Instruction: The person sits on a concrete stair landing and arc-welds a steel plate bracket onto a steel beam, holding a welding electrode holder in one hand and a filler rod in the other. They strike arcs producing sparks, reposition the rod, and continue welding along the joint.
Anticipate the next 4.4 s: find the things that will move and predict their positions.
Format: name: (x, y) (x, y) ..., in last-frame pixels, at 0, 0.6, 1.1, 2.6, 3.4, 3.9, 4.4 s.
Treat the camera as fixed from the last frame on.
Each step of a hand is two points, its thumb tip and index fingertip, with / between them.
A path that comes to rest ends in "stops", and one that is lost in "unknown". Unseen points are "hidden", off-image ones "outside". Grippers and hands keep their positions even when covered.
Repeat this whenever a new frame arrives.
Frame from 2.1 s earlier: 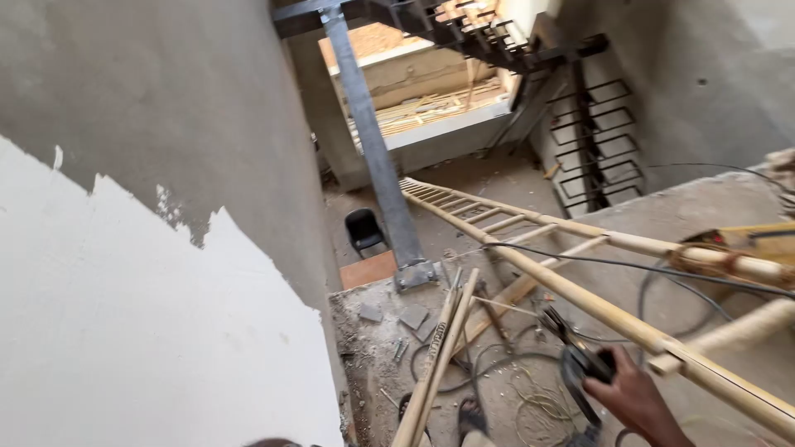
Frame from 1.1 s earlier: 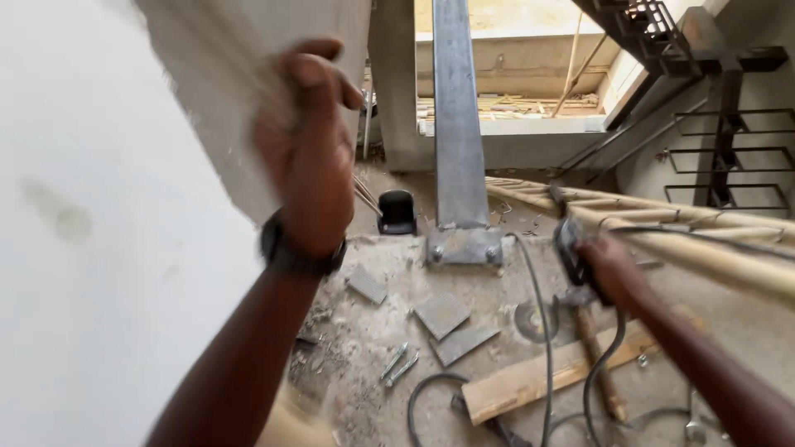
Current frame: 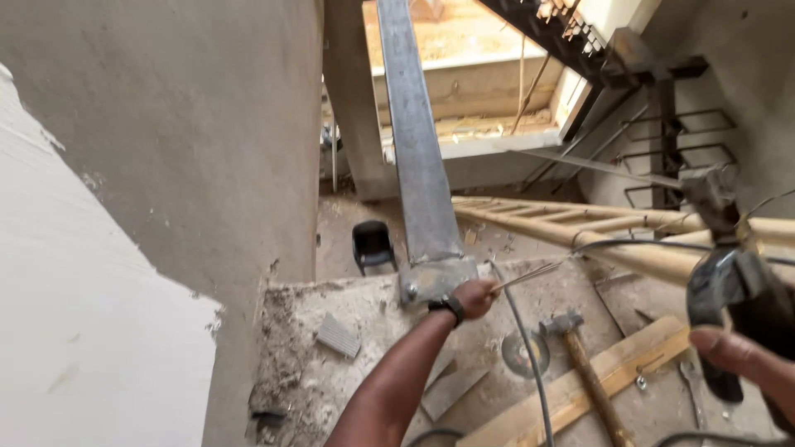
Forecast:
black welding electrode holder: (735, 279) (751, 266) (692, 267) (541, 292) (535, 299) (544, 310) (533, 300)
bunch of welding rods: (512, 281) (411, 313) hidden (309, 262) (307, 262) (313, 261) (303, 252)
left hand: (487, 291)/(492, 289) (450, 259)/(438, 251) (436, 261)/(443, 262) (304, 290)/(298, 297) (301, 287)/(293, 295) (296, 290)/(285, 296) (297, 282)/(291, 289)
right hand: (697, 334)/(708, 331) (707, 328)/(728, 335) (656, 313)/(705, 282) (533, 342)/(545, 300) (531, 339)/(546, 308) (533, 344)/(562, 342) (519, 353)/(541, 337)

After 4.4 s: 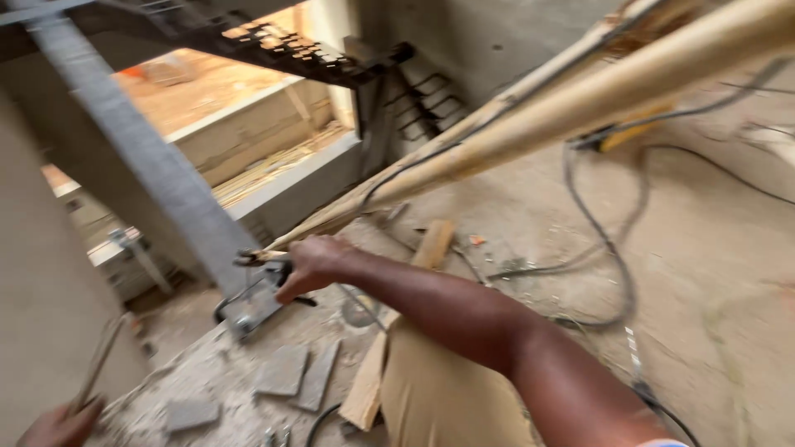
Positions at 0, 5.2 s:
black welding electrode holder: (280, 262) (416, 236)
bunch of welding rods: (97, 366) (152, 389)
left hand: (107, 398)/(105, 411) (166, 410)/(162, 412)
right hand: (287, 303)/(307, 284) (442, 228)/(428, 201)

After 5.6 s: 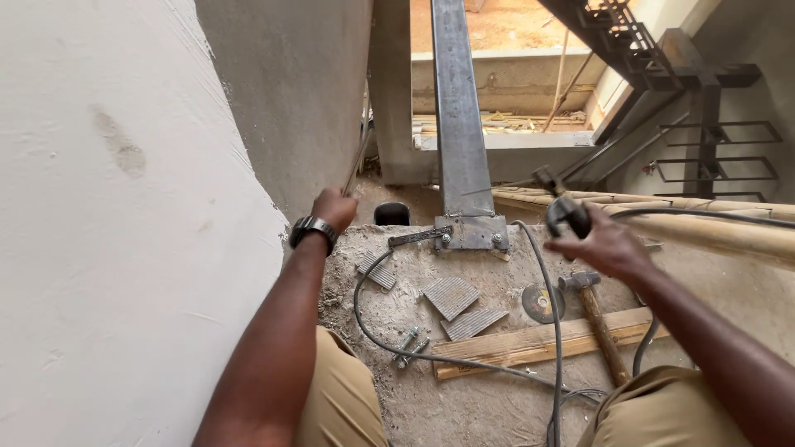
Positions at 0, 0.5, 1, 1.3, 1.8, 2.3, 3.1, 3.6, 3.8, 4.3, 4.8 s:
black welding electrode holder: (565, 211) (547, 223) (537, 247) (537, 252) (544, 245) stops
bunch of welding rods: (353, 176) (360, 206) (365, 208) (368, 214) (374, 224) stops
left hand: (354, 199)/(353, 202) (355, 224)/(348, 225) (360, 226)/(350, 235) (366, 231)/(359, 236) (368, 238)/(362, 240) (367, 241)/(362, 245) (367, 243)/(364, 247) (365, 245)/(355, 249) (369, 245)/(363, 244) stops
right hand: (547, 239)/(574, 213) (539, 271)/(562, 229) (539, 300)/(554, 239) (543, 305)/(561, 255) (546, 296)/(560, 242) (544, 295)/(559, 250) (546, 294)/(562, 250) (546, 295)/(561, 250) (547, 295)/(562, 246) stops

